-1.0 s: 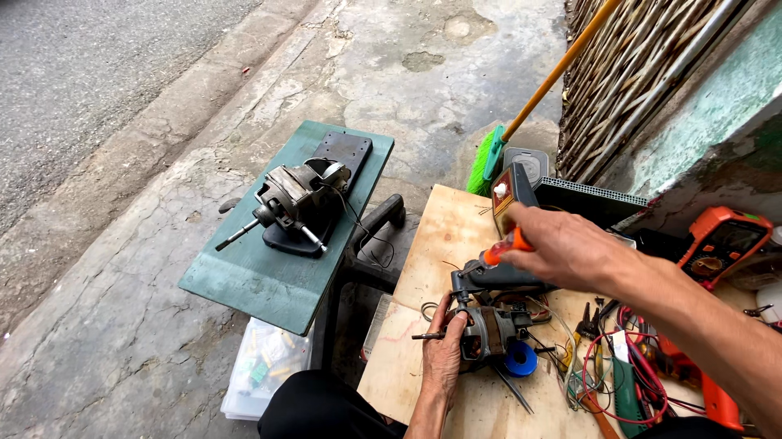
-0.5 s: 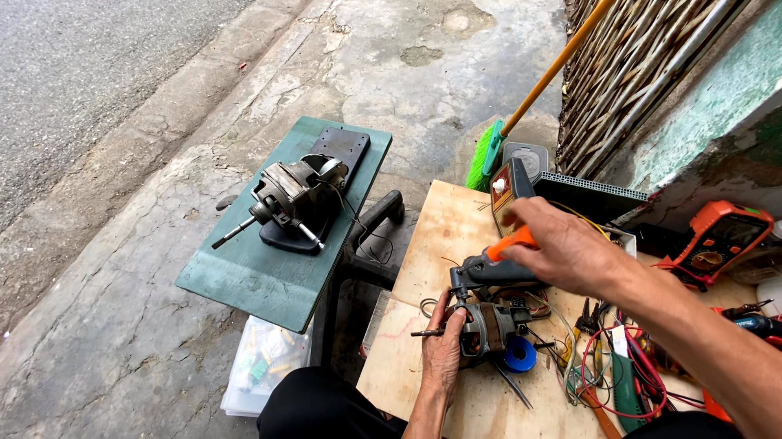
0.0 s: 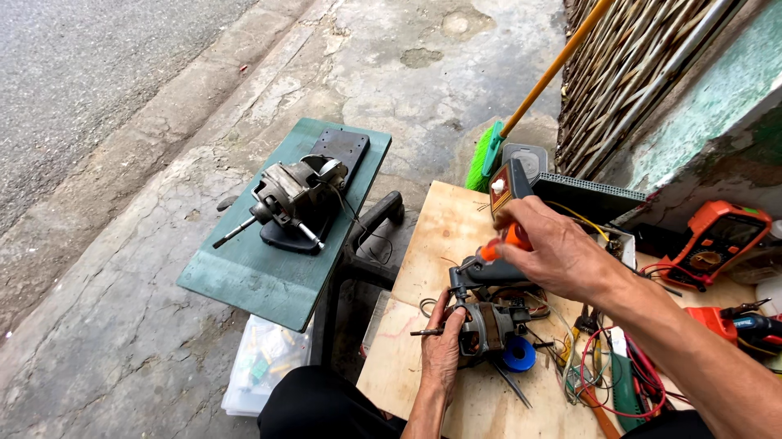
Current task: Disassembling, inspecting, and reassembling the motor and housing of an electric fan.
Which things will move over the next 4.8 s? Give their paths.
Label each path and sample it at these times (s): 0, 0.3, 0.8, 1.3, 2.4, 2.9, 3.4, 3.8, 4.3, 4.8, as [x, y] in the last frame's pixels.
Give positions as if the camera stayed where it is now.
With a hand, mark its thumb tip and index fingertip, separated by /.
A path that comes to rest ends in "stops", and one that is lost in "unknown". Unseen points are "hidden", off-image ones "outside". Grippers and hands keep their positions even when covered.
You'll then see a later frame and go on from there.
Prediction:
orange-handled screwdriver: [496, 249] [500, 248] [497, 248] [495, 252] [497, 254] [499, 255] [497, 269] [504, 275] [609, 318] [612, 393]
grey metal fan motor with copper windings: [484, 329] [486, 328] [482, 327] [482, 328] [486, 327] [485, 328] [485, 333] [486, 332] [483, 332] [527, 330]
dark fan stand housing with gold control panel: [512, 191] [512, 191] [512, 191] [512, 191] [512, 191] [512, 191] [512, 191] [512, 191] [512, 191] [543, 230]
left hand: [459, 309]/[448, 288] [462, 309]/[449, 289] [460, 309]/[446, 288] [458, 309]/[447, 288] [461, 309]/[450, 287] [462, 311]/[449, 289] [464, 316]/[452, 296] [464, 315]/[458, 297] [463, 314]/[457, 297] [518, 302]/[515, 285]
right hand: [495, 247]/[499, 229] [493, 224]/[532, 228] [487, 228]/[531, 241] [488, 239]/[504, 227] [488, 231]/[512, 226] [496, 225]/[506, 234] [503, 252]/[495, 237] [514, 265]/[507, 247] [624, 333]/[627, 316] [504, 356]/[545, 299]

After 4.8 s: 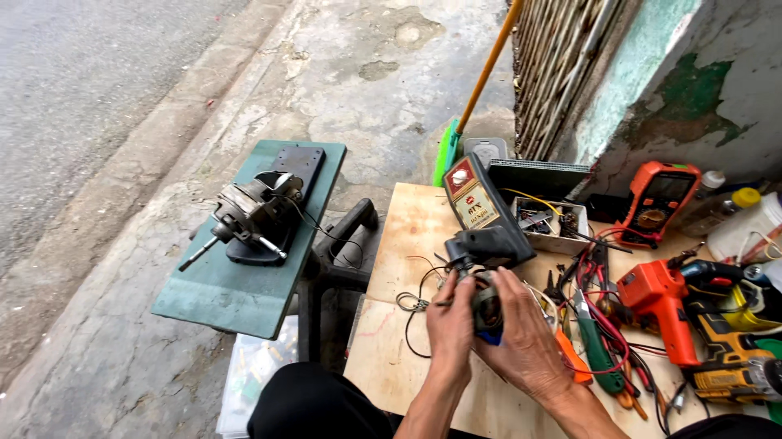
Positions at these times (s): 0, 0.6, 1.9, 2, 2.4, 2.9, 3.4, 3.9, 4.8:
grey metal fan motor with copper windings: [484, 305] [538, 255] [549, 272] [551, 275] [550, 277] [551, 276] [559, 285] [566, 289] [572, 286]
dark fan stand housing with gold control panel: [481, 210] [459, 205] [439, 229] [438, 229] [439, 229] [447, 225] [453, 226] [453, 230] [464, 243]
left hand: [469, 279]/[468, 265] [477, 209]/[472, 198] [510, 197]/[492, 224] [512, 197]/[493, 227] [513, 193]/[493, 227] [521, 190]/[503, 228] [527, 192]/[509, 237] [529, 194]/[506, 231] [525, 232]/[534, 237]
right hand: [469, 334]/[495, 273] [522, 275]/[548, 230] [522, 298]/[572, 245] [524, 296]/[574, 251] [534, 288]/[547, 268] [559, 276]/[537, 273] [541, 298]/[561, 270] [537, 312]/[600, 265] [548, 295]/[577, 271]

